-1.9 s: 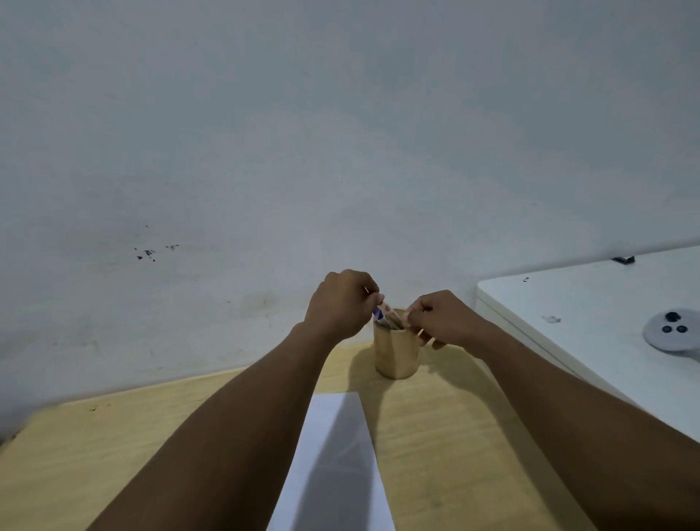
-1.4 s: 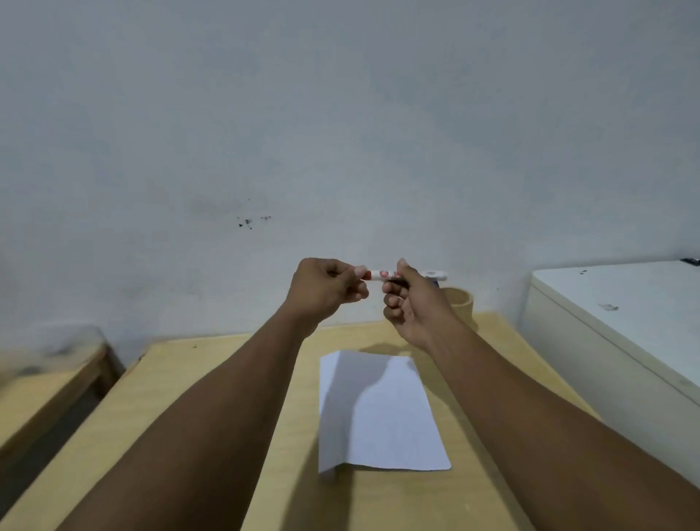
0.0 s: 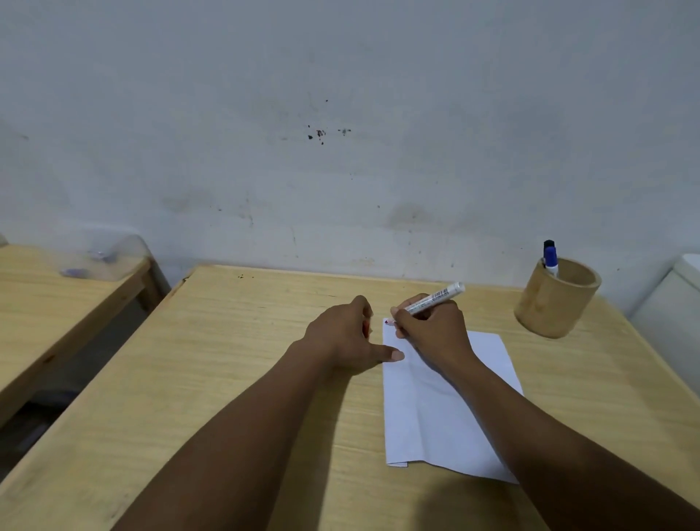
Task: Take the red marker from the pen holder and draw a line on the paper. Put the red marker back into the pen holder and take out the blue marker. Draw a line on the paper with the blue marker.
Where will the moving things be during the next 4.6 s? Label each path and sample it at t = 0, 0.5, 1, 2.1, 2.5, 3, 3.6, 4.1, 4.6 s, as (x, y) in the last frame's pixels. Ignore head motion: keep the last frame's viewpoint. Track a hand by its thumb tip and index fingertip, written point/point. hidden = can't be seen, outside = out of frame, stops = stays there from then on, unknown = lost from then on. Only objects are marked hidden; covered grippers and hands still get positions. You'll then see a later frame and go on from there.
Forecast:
red marker: (427, 303) (427, 304) (499, 255) (548, 244) (555, 271) stops
blue marker: (551, 265) (551, 265) (551, 265) (551, 265) (551, 265) (521, 252) (476, 232) (459, 273) (436, 300)
red marker cap: hidden hidden hidden (523, 224) (553, 262) stops
blue marker cap: (550, 256) (550, 256) (550, 256) (550, 256) (550, 256) (505, 240) (438, 215) (397, 276) (366, 323)
left hand: (403, 355)/(370, 319) (403, 354)/(370, 317) (385, 283)/(385, 285) (539, 214)/(529, 225) (569, 224)/(557, 235) (552, 244)/(554, 241) (435, 201)/(428, 221) (361, 306)/(360, 319) (401, 341)/(368, 320)
right hand: (396, 310)/(398, 315) (394, 316)/(397, 318) (470, 254)/(465, 256) (645, 237)/(630, 268) (622, 259)/(615, 280) (608, 268)/(601, 281) (474, 217)/(456, 234) (428, 274)/(428, 278) (408, 308)/(405, 310)

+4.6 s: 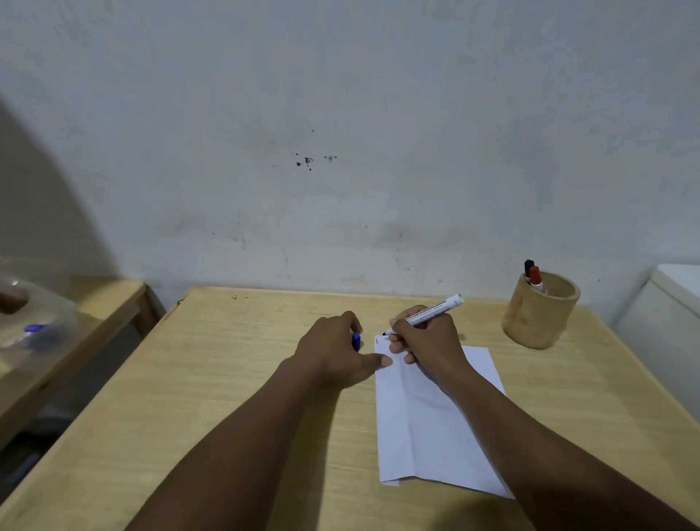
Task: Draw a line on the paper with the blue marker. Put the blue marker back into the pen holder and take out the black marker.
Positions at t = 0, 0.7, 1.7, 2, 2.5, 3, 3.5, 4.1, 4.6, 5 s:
blue marker: (424, 315) (418, 323) (535, 253) (544, 253) (532, 240) (546, 277) (542, 283) stops
black marker: (528, 268) (528, 268) (528, 268) (528, 268) (528, 268) hidden hidden (508, 236) (454, 247) (456, 267)
blue marker cap: (357, 340) (357, 341) (460, 251) (480, 250) (504, 227) (541, 257) (542, 274) stops
black marker cap: (528, 266) (528, 266) (528, 266) (528, 266) (528, 266) hidden hidden (484, 207) (407, 240) (380, 287)
left hand: (392, 357)/(360, 337) (392, 363)/(361, 334) (457, 252)/(462, 255) (477, 253)/(479, 256) (499, 228)/(501, 233) (550, 258)/(547, 255) (525, 272)/(531, 273) (498, 210)/(485, 217) (409, 240)/(408, 246) (364, 289)/(360, 300)
right hand: (398, 324)/(394, 326) (392, 335)/(391, 336) (508, 244)/(499, 252) (517, 246)/(510, 254) (569, 217)/(548, 266) (586, 252)/(577, 280) (580, 269)/(574, 290) (526, 215)/(490, 261) (443, 229)/(438, 246) (445, 256)/(430, 265)

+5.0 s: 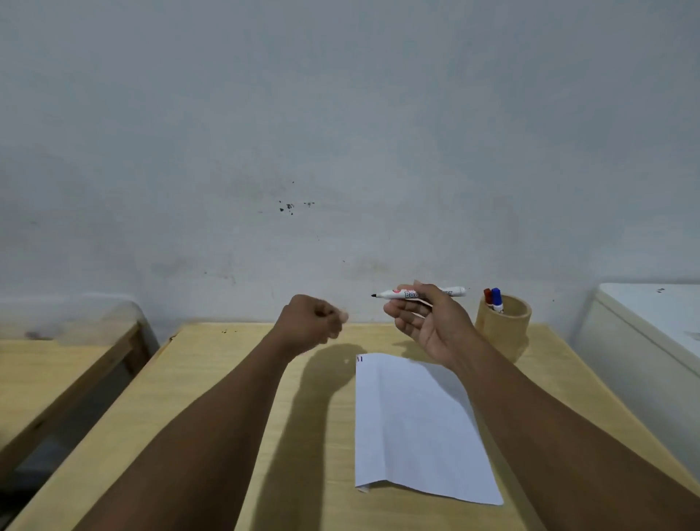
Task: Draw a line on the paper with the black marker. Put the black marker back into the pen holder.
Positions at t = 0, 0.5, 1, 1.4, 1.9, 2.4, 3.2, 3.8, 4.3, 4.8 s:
black marker: (419, 293) (405, 330) (397, 338) (397, 340) (395, 342) (396, 343) (500, 272) (522, 277) (517, 281) (489, 284)
black marker cap: (355, 315) (334, 359) (328, 356) (336, 358) (337, 361) (337, 360) (426, 271) (468, 280) (473, 280) hidden
left hand: (342, 317)/(339, 327) (347, 372)/(343, 368) (333, 366)/(339, 365) (340, 372)/(342, 367) (367, 382)/(344, 349) (366, 380)/(342, 350) (423, 266)/(424, 276) (467, 274)/(466, 285) (468, 275)/(466, 289) (472, 265)/(465, 271)
right hand: (410, 285)/(398, 293) (384, 332)/(379, 336) (372, 344)/(373, 347) (374, 346)/(373, 349) (373, 351)/(374, 356) (374, 356)/(375, 359) (467, 260)/(464, 275) (484, 266)/(484, 279) (479, 270)/(482, 284) (558, 269)/(550, 301)

